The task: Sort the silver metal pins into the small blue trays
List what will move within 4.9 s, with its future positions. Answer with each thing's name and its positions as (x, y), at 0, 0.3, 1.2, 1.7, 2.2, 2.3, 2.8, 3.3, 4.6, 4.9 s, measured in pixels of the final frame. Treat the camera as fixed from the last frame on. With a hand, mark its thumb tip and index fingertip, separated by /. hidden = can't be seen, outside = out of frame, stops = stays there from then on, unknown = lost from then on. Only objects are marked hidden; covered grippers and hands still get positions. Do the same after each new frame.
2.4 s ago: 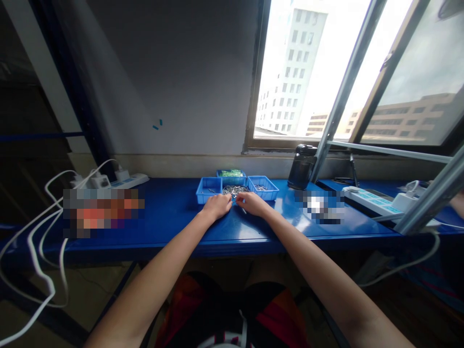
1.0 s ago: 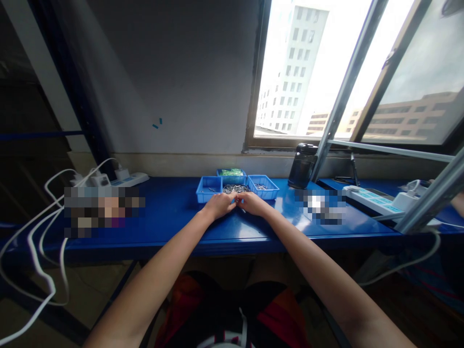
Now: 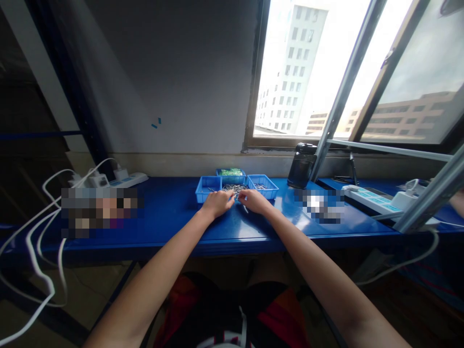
small bunch of silver metal pins: (240, 198) (239, 193) (240, 198) (240, 198) (241, 191) (241, 190) (259, 185) hidden hidden hidden
right hand: (241, 199)/(239, 201) (240, 196)/(239, 197) (242, 200)/(240, 201) (242, 200)/(240, 200) (241, 193)/(239, 196) (241, 191)/(239, 194) (259, 183)/(259, 179) (241, 201)/(235, 197) (241, 198)/(240, 202) (238, 199)/(237, 201)

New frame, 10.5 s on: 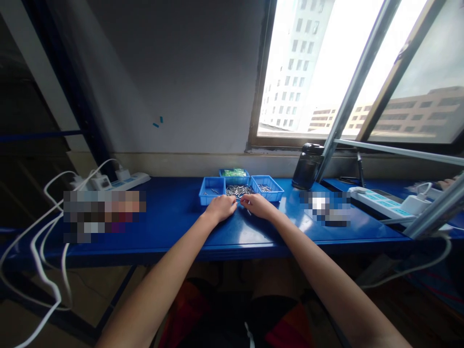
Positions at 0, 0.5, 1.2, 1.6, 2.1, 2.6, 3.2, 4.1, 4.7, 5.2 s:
small bunch of silver metal pins: (243, 202) (243, 202) (243, 200) (244, 200) (243, 201) (261, 186) hidden hidden hidden hidden
right hand: (242, 203)/(240, 204) (242, 202)/(241, 203) (243, 201)/(242, 204) (244, 202)/(243, 203) (241, 204)/(242, 205) (256, 186)/(259, 175) (243, 203)/(239, 196) (242, 204)/(239, 204) stops

